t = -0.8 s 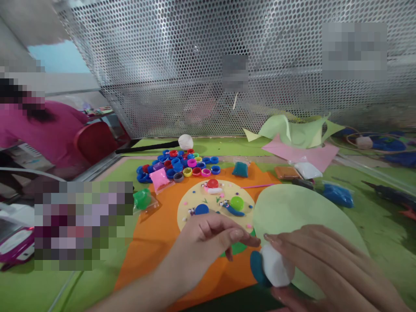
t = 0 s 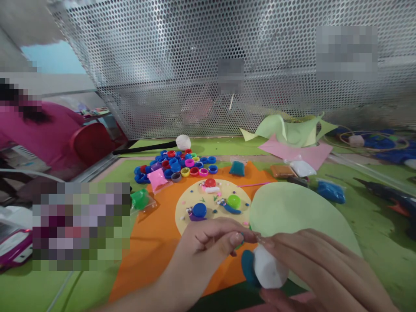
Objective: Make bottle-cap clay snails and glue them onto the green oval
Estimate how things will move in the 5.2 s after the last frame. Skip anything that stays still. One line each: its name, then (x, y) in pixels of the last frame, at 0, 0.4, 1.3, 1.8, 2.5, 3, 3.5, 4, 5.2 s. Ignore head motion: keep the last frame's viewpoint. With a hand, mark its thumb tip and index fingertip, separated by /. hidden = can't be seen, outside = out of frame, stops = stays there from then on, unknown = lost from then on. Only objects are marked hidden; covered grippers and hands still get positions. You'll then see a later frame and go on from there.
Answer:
left hand: (247, 234)/(258, 241) (248, 239)/(240, 244) (249, 240)/(262, 249) (247, 237)/(256, 236) (242, 235)/(240, 215) (247, 247)/(241, 214) (246, 244)/(238, 212) (242, 233)/(239, 210) (248, 237)/(241, 213)
right hand: (284, 275)/(271, 258) (282, 271)/(270, 257) (278, 270)/(267, 253) (282, 263)/(273, 249) (279, 274)/(271, 259) (267, 276)/(262, 258) (279, 273)/(267, 257) (277, 268)/(265, 254) (275, 268)/(266, 255)

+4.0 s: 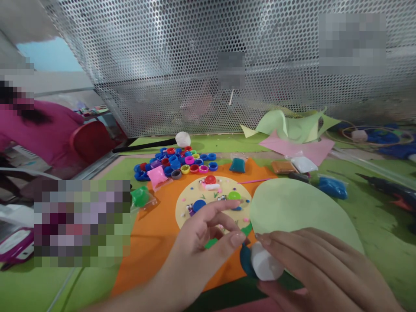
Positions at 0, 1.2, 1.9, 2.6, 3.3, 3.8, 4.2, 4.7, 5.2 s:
white bottle-cap snail with teal clay body: (263, 261) (261, 262) (266, 250) (277, 199) (271, 204) (270, 209) (268, 225) (268, 228) (269, 249)
left hand: (243, 229)/(239, 206) (249, 234)/(242, 209) (236, 212)/(239, 203) (256, 262)/(266, 213) (242, 235)/(249, 214) (243, 224)/(233, 197) (240, 221)/(231, 198) (243, 225)/(232, 194) (241, 225)/(231, 192)
right hand: (277, 265)/(266, 250) (275, 264)/(266, 251) (276, 256)/(269, 239) (280, 204)/(281, 191) (274, 209)/(274, 197) (273, 214)/(272, 201) (272, 229)/(269, 216) (271, 231)/(270, 218) (278, 251)/(272, 240)

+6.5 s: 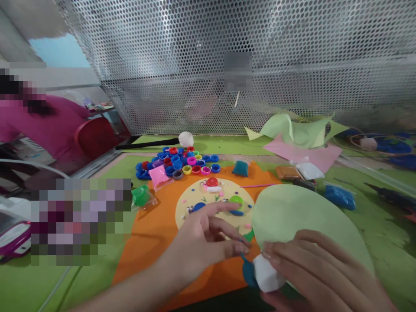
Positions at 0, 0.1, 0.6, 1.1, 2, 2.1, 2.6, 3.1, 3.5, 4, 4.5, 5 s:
left hand: (254, 247)/(239, 208) (253, 254)/(236, 209) (254, 247)/(246, 211) (254, 246)/(242, 214) (257, 243)/(249, 214) (256, 242)/(248, 214) (245, 222)/(246, 210) (254, 262)/(238, 208) (254, 262)/(236, 207) (250, 249)/(237, 207) (245, 241)/(235, 206) (247, 238)/(235, 207)
right hand: (278, 274)/(269, 260) (276, 277)/(268, 265) (273, 277)/(265, 264) (277, 280)/(270, 271) (275, 266)/(267, 262) (275, 269)/(266, 262) (277, 271)/(270, 264) (277, 276)/(273, 264) (277, 269)/(271, 260) (273, 272)/(260, 263) (276, 276)/(265, 263) (270, 272)/(261, 265)

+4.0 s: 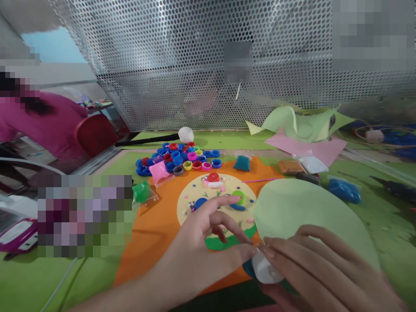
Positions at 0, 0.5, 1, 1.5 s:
left hand: (253, 245)/(239, 202) (248, 236)/(237, 201) (251, 234)/(237, 202) (248, 232)/(236, 202)

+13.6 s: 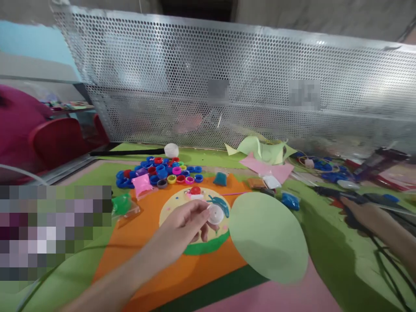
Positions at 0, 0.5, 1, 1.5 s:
white bottle-cap snail with teal clay body: (217, 211) (227, 228) (241, 243) (271, 201)
left hand: (214, 207)/(214, 218) (223, 221)/(221, 236) (238, 237)/(229, 243) (237, 277)/(239, 252)

